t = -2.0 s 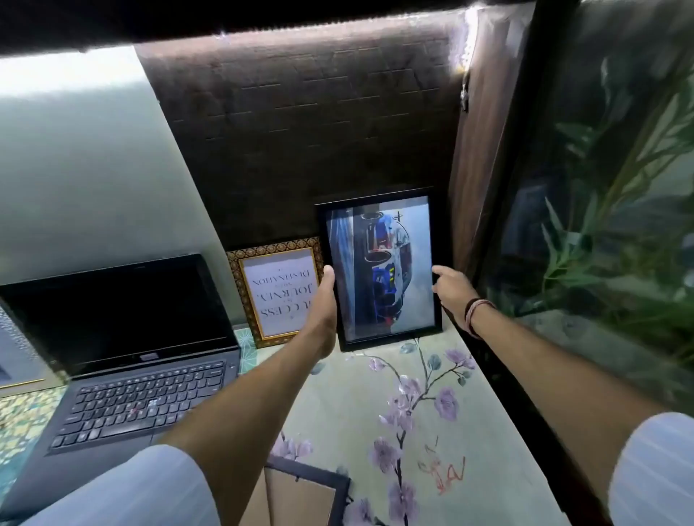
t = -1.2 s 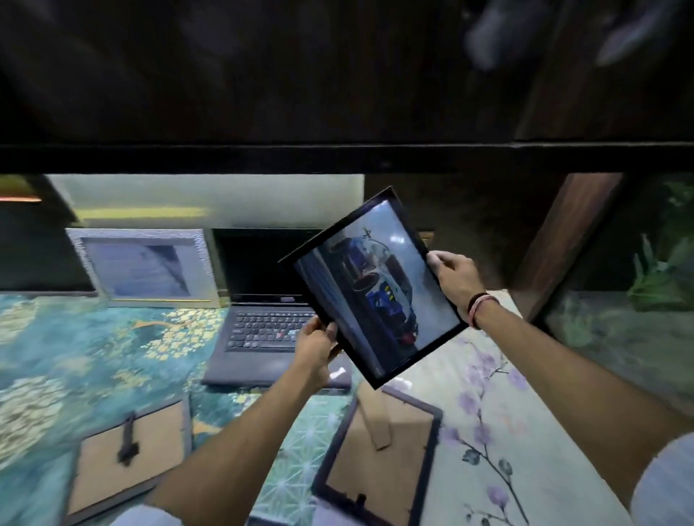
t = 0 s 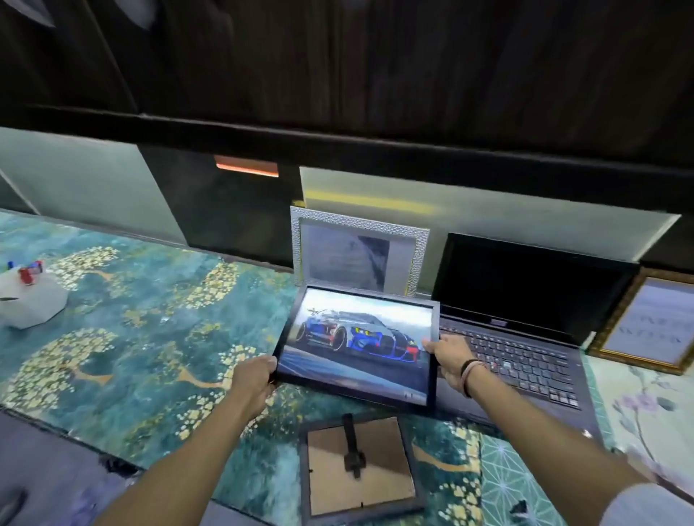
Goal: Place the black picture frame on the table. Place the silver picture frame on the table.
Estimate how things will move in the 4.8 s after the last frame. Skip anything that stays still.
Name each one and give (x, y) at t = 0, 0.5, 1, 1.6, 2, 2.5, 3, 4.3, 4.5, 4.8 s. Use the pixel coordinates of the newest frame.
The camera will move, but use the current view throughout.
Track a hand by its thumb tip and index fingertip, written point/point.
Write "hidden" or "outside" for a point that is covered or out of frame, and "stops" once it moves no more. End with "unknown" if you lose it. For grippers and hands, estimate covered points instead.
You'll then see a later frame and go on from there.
silver textured picture frame: (358, 255) (358, 255) (358, 255) (358, 258) (360, 250) (445, 345) (556, 393) outside outside outside
left hand: (275, 368)/(279, 363) (279, 367)/(281, 365) (286, 333)/(293, 332) (302, 261)/(295, 238) (294, 239)/(291, 220) (379, 345)/(378, 345) (496, 404)/(500, 408) outside outside outside
right hand: (424, 349)/(424, 353) (412, 351)/(422, 358) (407, 314)/(414, 315) (412, 271)/(412, 272) (421, 257)/(418, 254) (521, 394)/(504, 403) (668, 486)/(640, 490) outside outside outside

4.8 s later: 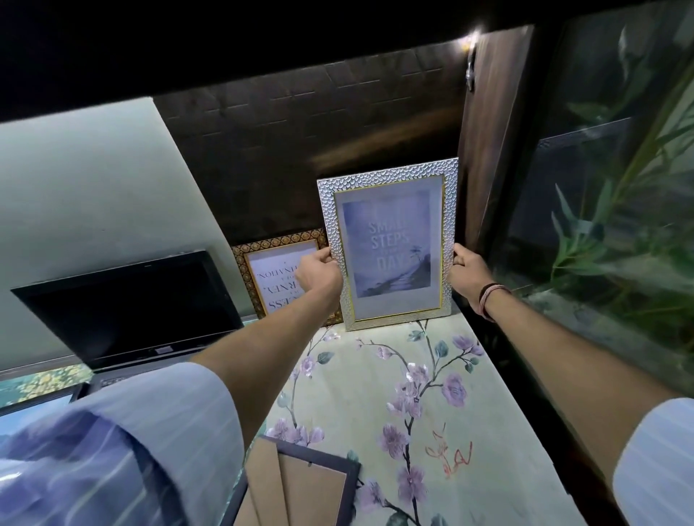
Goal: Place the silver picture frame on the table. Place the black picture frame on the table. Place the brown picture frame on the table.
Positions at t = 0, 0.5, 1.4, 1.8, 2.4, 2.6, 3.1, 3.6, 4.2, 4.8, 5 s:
black picture frame with race car photo: (28, 413) (28, 413) (28, 413) (28, 413) (5, 470) outside (12, 354) (24, 341) (6, 345) outside outside
silver textured picture frame: (391, 244) (389, 242) (408, 244) stops
left hand: (330, 263)/(328, 249) (332, 275)/(338, 251) (255, 342)/(266, 332) (41, 441)/(49, 426) outside outside outside outside outside (111, 410)/(110, 395) (194, 389)/(202, 371)
right hand: (451, 275)/(442, 255) (439, 270)/(448, 241) (304, 340)/(301, 333) (70, 439)/(82, 435) (46, 456)/(50, 451) (42, 443)/(30, 446) (37, 375)/(54, 367) (41, 368)/(77, 333) (34, 385)/(62, 359) (183, 361)/(178, 352) (277, 340)/(275, 325)

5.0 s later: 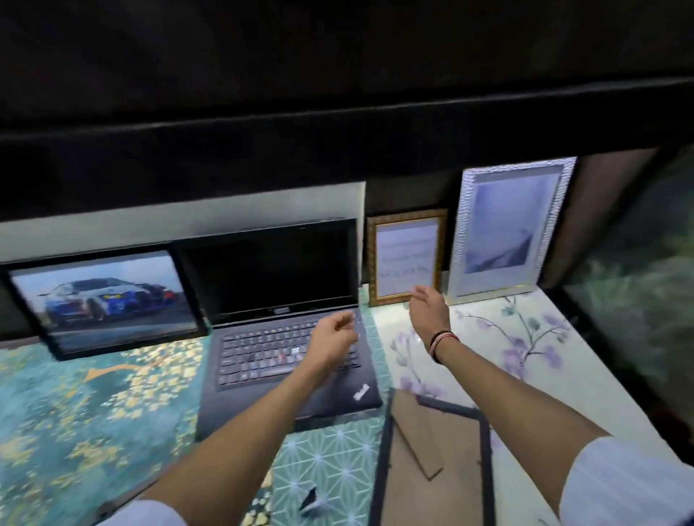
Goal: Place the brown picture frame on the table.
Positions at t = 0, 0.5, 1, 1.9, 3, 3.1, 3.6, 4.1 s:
ornate brown-gold 'Success is a journey' frame: (406, 257) (403, 256) (399, 268) (216, 363) outside outside outside outside
left hand: (355, 341)/(364, 325) (397, 292)/(392, 272) (391, 305)/(392, 285) (188, 423)/(190, 404) outside outside outside outside
right hand: (413, 304)/(404, 291) (432, 285)/(435, 258) (433, 288)/(431, 274) (264, 370)/(262, 361) outside outside outside outside/(10, 286)

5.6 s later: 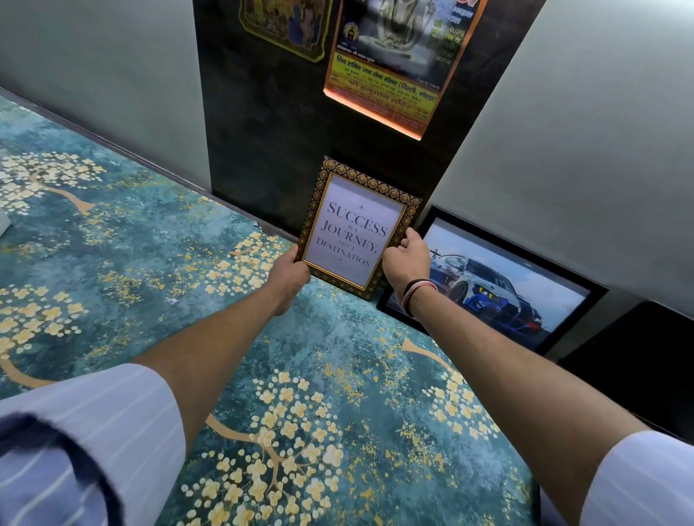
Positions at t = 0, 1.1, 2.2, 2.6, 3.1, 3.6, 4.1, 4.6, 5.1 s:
left hand: (304, 284)/(307, 251) (477, 423)/(465, 402) outside outside outside outside outside outside outside
right hand: (395, 261)/(405, 246) (521, 422)/(510, 417) outside outside outside outside outside outside outside

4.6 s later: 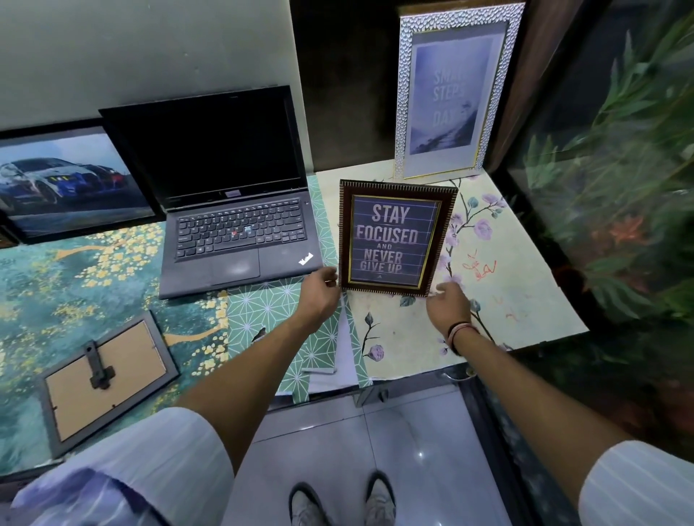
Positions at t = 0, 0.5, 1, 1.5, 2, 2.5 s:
small brown 'Great things' frame: (105, 381) (105, 381) (116, 374) (98, 382) (65, 343) (52, 313)
left hand: (336, 291)/(334, 272) (215, 335)/(222, 320) (110, 373)/(104, 374) (58, 395)/(55, 385) (5, 373)/(20, 370) (2, 360)/(9, 355)
right hand: (431, 299)/(434, 293) (283, 335)/(281, 337) (161, 381)/(161, 374) (167, 384)/(162, 381) (96, 301)/(111, 321) (59, 276)/(103, 274)

